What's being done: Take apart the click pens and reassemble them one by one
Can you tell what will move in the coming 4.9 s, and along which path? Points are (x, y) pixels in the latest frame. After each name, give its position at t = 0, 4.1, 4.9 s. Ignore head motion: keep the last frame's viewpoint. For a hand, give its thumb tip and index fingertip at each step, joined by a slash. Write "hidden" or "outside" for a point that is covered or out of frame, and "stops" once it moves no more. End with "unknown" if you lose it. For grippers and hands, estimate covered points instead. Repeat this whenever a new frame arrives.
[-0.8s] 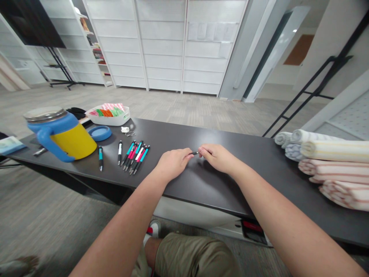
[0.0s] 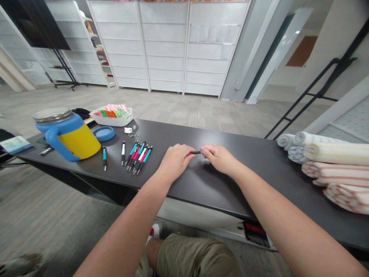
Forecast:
red click pen: (194, 152) (268, 167) (268, 167)

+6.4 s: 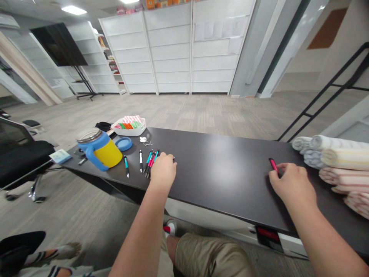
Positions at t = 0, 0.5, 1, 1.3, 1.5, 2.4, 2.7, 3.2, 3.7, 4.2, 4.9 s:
teal click pen: (172, 161) (177, 160) (206, 163) (206, 163) (205, 163) (207, 160) (207, 161) (207, 160) (206, 161) (206, 162) (204, 159)
left hand: (174, 163)/(171, 161) (178, 164)/(177, 161) (208, 169)/(210, 165) (210, 168)/(212, 162) (209, 169)/(209, 163) (204, 164)/(204, 168) (205, 164)/(204, 168) (204, 164)/(204, 168) (204, 163)/(203, 166) (204, 163)/(203, 169) (202, 160)/(201, 167)
right hand: (274, 168)/(278, 168) (240, 173)/(240, 171) (210, 159)/(213, 169) (211, 161)/(214, 169) (212, 160)/(216, 168) (216, 159)/(216, 162) (216, 160)/(216, 162) (216, 160)/(217, 162) (216, 162)/(215, 158) (216, 160)/(216, 163) (221, 156)/(220, 157)

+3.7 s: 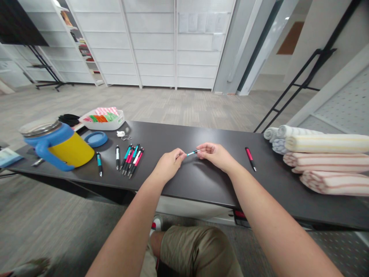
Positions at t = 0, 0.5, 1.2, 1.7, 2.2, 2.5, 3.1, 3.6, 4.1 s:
teal click pen: (190, 154) (190, 155) (187, 152) (171, 142) (176, 146) (176, 146) (176, 146) (176, 146) (168, 145)
left hand: (186, 156)/(185, 159) (185, 156)/(185, 162) (184, 153)/(183, 160) (171, 140)/(175, 145) (178, 144)/(177, 145) (181, 145)/(178, 147) (181, 145)/(177, 146) (181, 146)/(178, 147) (174, 143)/(171, 145)
right hand: (198, 153)/(197, 151) (197, 152)/(198, 155) (203, 148)/(202, 149) (201, 150)/(199, 148) (189, 155)/(185, 163) (186, 157)/(189, 163) (188, 155)/(187, 158) (187, 155)/(188, 159) (188, 173)/(188, 170)

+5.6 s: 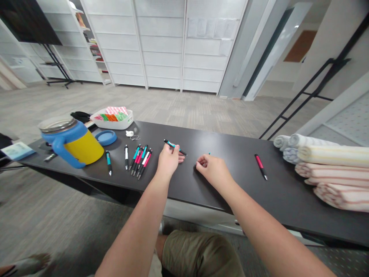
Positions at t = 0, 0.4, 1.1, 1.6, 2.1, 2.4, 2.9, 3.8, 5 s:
teal click pen: (174, 147) (178, 147) (192, 149) (192, 150) (191, 150) (189, 149) (187, 158) (140, 147) (172, 158)
black rubber pen grip: hidden hidden hidden hidden hidden hidden hidden (207, 145) (194, 164)
left hand: (181, 145)/(177, 148) (185, 145)/(181, 147) (196, 147)/(194, 145) (195, 149)/(192, 148) (195, 148)/(192, 146) (188, 139)/(190, 146) (171, 131)/(173, 152) (116, 126)/(119, 145) (169, 140)/(163, 149)
right hand: (199, 164)/(198, 164) (199, 162)/(197, 162) (198, 155)/(197, 159) (197, 155)/(195, 155) (197, 155)/(198, 161) (194, 156)/(195, 163) (188, 161)/(187, 165) (208, 148)/(203, 153) (199, 161)/(199, 161)

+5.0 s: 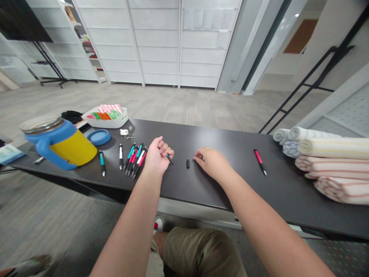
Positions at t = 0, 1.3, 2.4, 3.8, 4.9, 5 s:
teal click pen: (167, 156) (168, 156) (170, 156) (184, 141) stops
silver pen tip cone: (194, 158) (206, 154) hidden hidden hidden hidden
left hand: (164, 137)/(158, 148) (165, 138)/(160, 148) (165, 136)/(161, 146) (186, 137)/(186, 138) stops
right hand: (196, 158)/(197, 159) (212, 149)/(209, 148) (187, 166)/(189, 161) (193, 151)/(194, 157) (196, 149)/(194, 155) (195, 150)/(196, 154)

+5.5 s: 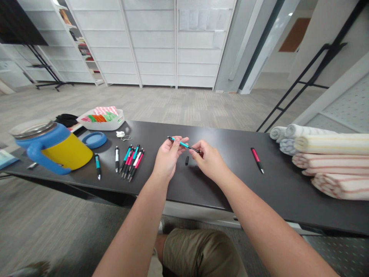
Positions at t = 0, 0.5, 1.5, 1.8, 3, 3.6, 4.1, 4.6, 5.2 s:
teal click pen: (180, 143) (171, 142) (176, 146) (176, 146) hidden (171, 149) (173, 152) (166, 141) (168, 143)
black lower pen barrel: (197, 151) (196, 154) (202, 152) (202, 152) (203, 150) (196, 159) (195, 156) stops
white pen ink refill: hidden (185, 148) (192, 148) (191, 147) hidden (171, 166) stops
left hand: (180, 138)/(181, 139) (170, 136)/(171, 139) (182, 147)/(183, 147) (180, 144)/(180, 143) unknown
right hand: (190, 152)/(193, 152) (190, 154)/(188, 154) (198, 152)/(198, 154) (198, 153)/(197, 154) (197, 150)/(195, 151) (194, 160)/(192, 158) (193, 159)/(192, 156) (195, 151)/(195, 150) (193, 153)/(194, 153)

